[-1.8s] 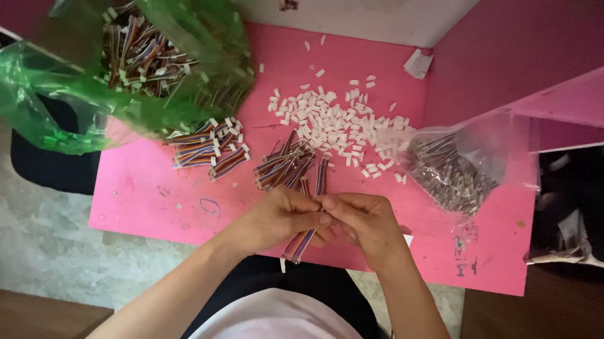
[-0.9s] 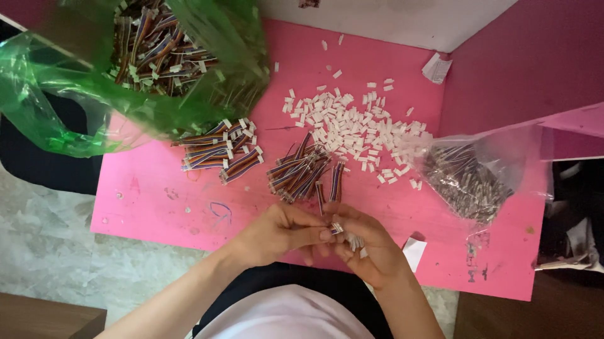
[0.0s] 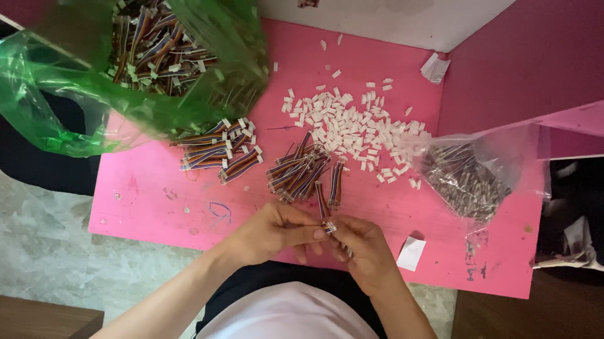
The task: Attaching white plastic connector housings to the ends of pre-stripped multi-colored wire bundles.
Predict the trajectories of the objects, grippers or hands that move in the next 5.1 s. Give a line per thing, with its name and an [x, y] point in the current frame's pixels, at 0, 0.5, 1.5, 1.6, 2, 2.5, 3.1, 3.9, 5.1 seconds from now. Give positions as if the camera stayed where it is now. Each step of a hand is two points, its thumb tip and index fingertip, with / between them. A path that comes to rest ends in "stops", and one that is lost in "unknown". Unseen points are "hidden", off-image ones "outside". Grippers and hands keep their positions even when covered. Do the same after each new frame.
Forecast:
multi-colored wire bundle: [302, 235] [308, 239] [305, 230] [305, 229] [306, 225] [305, 217] [228, 145] hidden hidden
multi-colored wire bundle: [336, 183] [336, 183] [336, 183] [336, 183] [336, 183] [336, 183] [336, 183] [345, 191] [307, 209]
handful of white connector housings: [346, 250] [356, 256] [370, 255] [369, 254] [372, 254] [361, 227] [363, 237] [367, 250] [363, 229]
left hand: [319, 234]/[325, 241] [326, 231]/[334, 240] [320, 230]/[319, 238] [322, 229]/[319, 238] [324, 232]/[322, 238] [318, 231]/[317, 232] [253, 154]/[245, 139] [336, 202]/[341, 203] [324, 208]/[333, 214]
right hand: [335, 227]/[325, 225] [343, 233]/[330, 221] [349, 229]/[333, 216] [346, 227]/[332, 213] [345, 225]/[333, 216] [335, 224]/[330, 214] [347, 199]/[349, 194] [356, 215]/[348, 227] [367, 192]/[352, 202]

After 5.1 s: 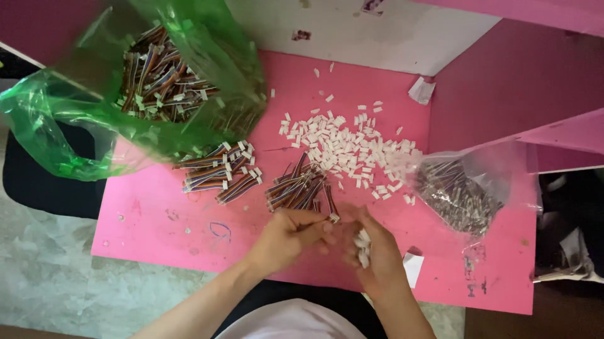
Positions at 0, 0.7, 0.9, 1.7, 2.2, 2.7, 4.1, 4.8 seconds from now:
multi-colored wire bundle: [308, 227] [310, 239] [312, 243] [311, 245] [319, 246] [305, 246] [311, 229] [312, 231]
handful of white connector housings: [362, 247] [363, 247] [364, 247] [361, 256] [358, 255] [368, 259] [362, 236] [360, 236]
white connector housing: hidden hidden hidden hidden hidden [340, 240] [333, 226] [333, 228]
left hand: [324, 227]/[333, 232] [326, 235]/[333, 240] [329, 246]/[335, 251] [327, 243]/[331, 251] [338, 245]/[339, 256] [326, 245]/[325, 254] [326, 236]/[316, 243] [321, 236]/[316, 237]
right hand: [365, 211]/[350, 221] [353, 233]/[345, 223] [351, 236]/[343, 219] [349, 242]/[335, 234] [348, 230]/[332, 223] [350, 240]/[339, 230] [337, 234]/[334, 226] [336, 235]/[331, 226]

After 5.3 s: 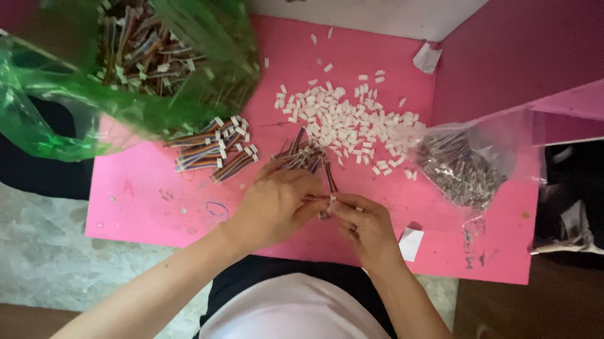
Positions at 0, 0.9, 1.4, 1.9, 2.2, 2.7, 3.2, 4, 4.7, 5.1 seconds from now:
multi-colored wire bundle: [310, 199] [229, 144] hidden hidden hidden hidden hidden hidden hidden hidden
multi-colored wire bundle: [329, 177] [333, 178] [343, 182] [326, 194] [321, 226] [312, 202] [309, 221] [311, 219] [307, 223] [309, 228]
left hand: [321, 207]/[318, 196] [267, 152]/[264, 143] [341, 185]/[344, 188] [328, 173]/[340, 177] [339, 206]/[350, 214] [327, 200]/[336, 201] [328, 211]/[335, 218] [334, 214]/[337, 223] [327, 209]/[336, 218] [328, 225]/[333, 233]
right hand: [335, 206]/[329, 201] [329, 193]/[341, 190] [357, 204]/[361, 229] [345, 224]/[334, 215] [350, 191]/[343, 193] [356, 189]/[344, 193] [351, 208]/[342, 196] [350, 203]/[342, 205] [353, 215]/[341, 205] [348, 214]/[335, 206]

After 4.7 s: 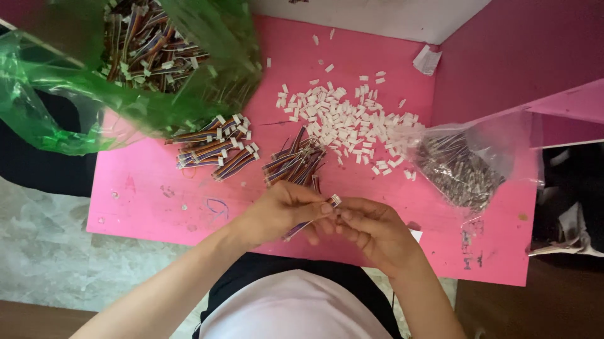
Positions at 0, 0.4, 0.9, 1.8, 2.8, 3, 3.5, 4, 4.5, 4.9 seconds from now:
multi-colored wire bundle: [308, 221] [309, 226] [297, 226] [310, 208] [303, 201] [285, 189] [207, 135] stops
multi-colored wire bundle: [316, 186] [316, 186] [316, 186] [316, 186] [316, 186] [316, 186] [326, 199] [334, 188] [319, 222] [311, 215]
handful of white connector housings: hidden hidden [364, 233] [363, 213] [345, 211] hidden hidden hidden hidden hidden
white connector housing: hidden hidden [343, 216] [336, 207] [324, 203] [311, 189] hidden hidden hidden hidden
left hand: [327, 208]/[335, 217] [328, 224]/[333, 232] [324, 223]/[325, 232] [325, 214]/[324, 223] [310, 210]/[312, 209] [293, 200]/[301, 196] [303, 204]/[301, 198] [340, 204]/[348, 199] [338, 196]/[344, 209] [335, 192]/[342, 208]
right hand: [352, 214]/[340, 204] [347, 213]/[335, 205] [354, 220]/[340, 208] [339, 215]/[335, 204] [324, 212]/[321, 203] [329, 200]/[323, 193] [328, 216]/[329, 221] [340, 209]/[331, 212] [353, 192]/[341, 188] [349, 185]/[341, 185]

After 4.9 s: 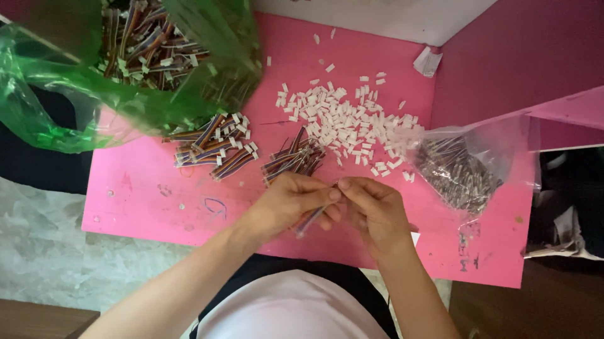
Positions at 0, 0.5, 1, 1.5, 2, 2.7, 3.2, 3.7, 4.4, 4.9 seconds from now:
multi-colored wire bundle: [314, 214] [313, 212] [308, 216] [309, 214] [310, 210] [313, 207] [307, 205] [311, 194] [306, 191] [231, 125]
handful of white connector housings: hidden [357, 224] [364, 226] [363, 230] [365, 222] [367, 211] [358, 213] hidden hidden [355, 220]
white connector housing: hidden hidden [341, 205] [340, 209] [338, 208] [337, 204] [330, 204] [333, 193] [329, 194] [250, 115]
left hand: [334, 192]/[341, 208] [330, 206]/[337, 215] [328, 210]/[332, 220] [327, 213]/[326, 223] [325, 210]/[324, 219] [323, 204]/[325, 217] [318, 209]/[315, 212] [320, 203]/[317, 196] [310, 197]/[315, 188] [269, 187]/[263, 174]
right hand: [348, 186]/[339, 185] [353, 204]/[343, 193] [351, 207]/[341, 200] [354, 213]/[342, 203] [347, 214]/[339, 204] [344, 211]/[340, 200] [333, 212]/[331, 202] [339, 198]/[336, 190] [333, 201]/[328, 190] [344, 186]/[335, 196]

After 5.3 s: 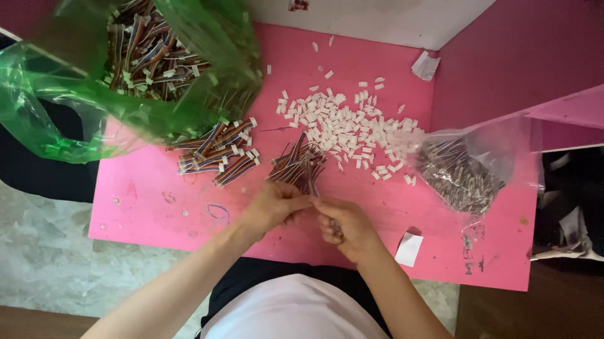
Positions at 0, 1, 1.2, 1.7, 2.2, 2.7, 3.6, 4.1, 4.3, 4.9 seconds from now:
multi-colored wire bundle: [311, 181] [320, 223] [317, 211] [315, 224] [314, 223] [304, 220] [306, 220] [306, 220] [309, 209] [306, 202]
handful of white connector housings: [336, 228] [362, 215] [368, 212] [369, 221] [371, 229] [372, 238] hidden hidden [363, 219] [356, 213]
white connector housing: hidden hidden hidden hidden hidden [341, 214] [337, 215] [336, 219] [333, 208] [328, 202]
left hand: [310, 196]/[304, 207] [344, 204]/[347, 215] [333, 192]/[341, 198] [332, 215]/[341, 220] [332, 214]/[339, 220] [323, 218]/[324, 225] [323, 223]/[323, 230] [326, 224]/[318, 232] [321, 221]/[317, 225] [311, 210]/[310, 210]
right hand: [322, 203]/[316, 206] [350, 190]/[340, 190] [361, 187]/[347, 182] [346, 199]/[336, 198] [341, 203]/[331, 209] [353, 217]/[343, 211] [347, 219]/[341, 211] [344, 222]/[340, 213] [335, 217]/[334, 207] [327, 210]/[326, 202]

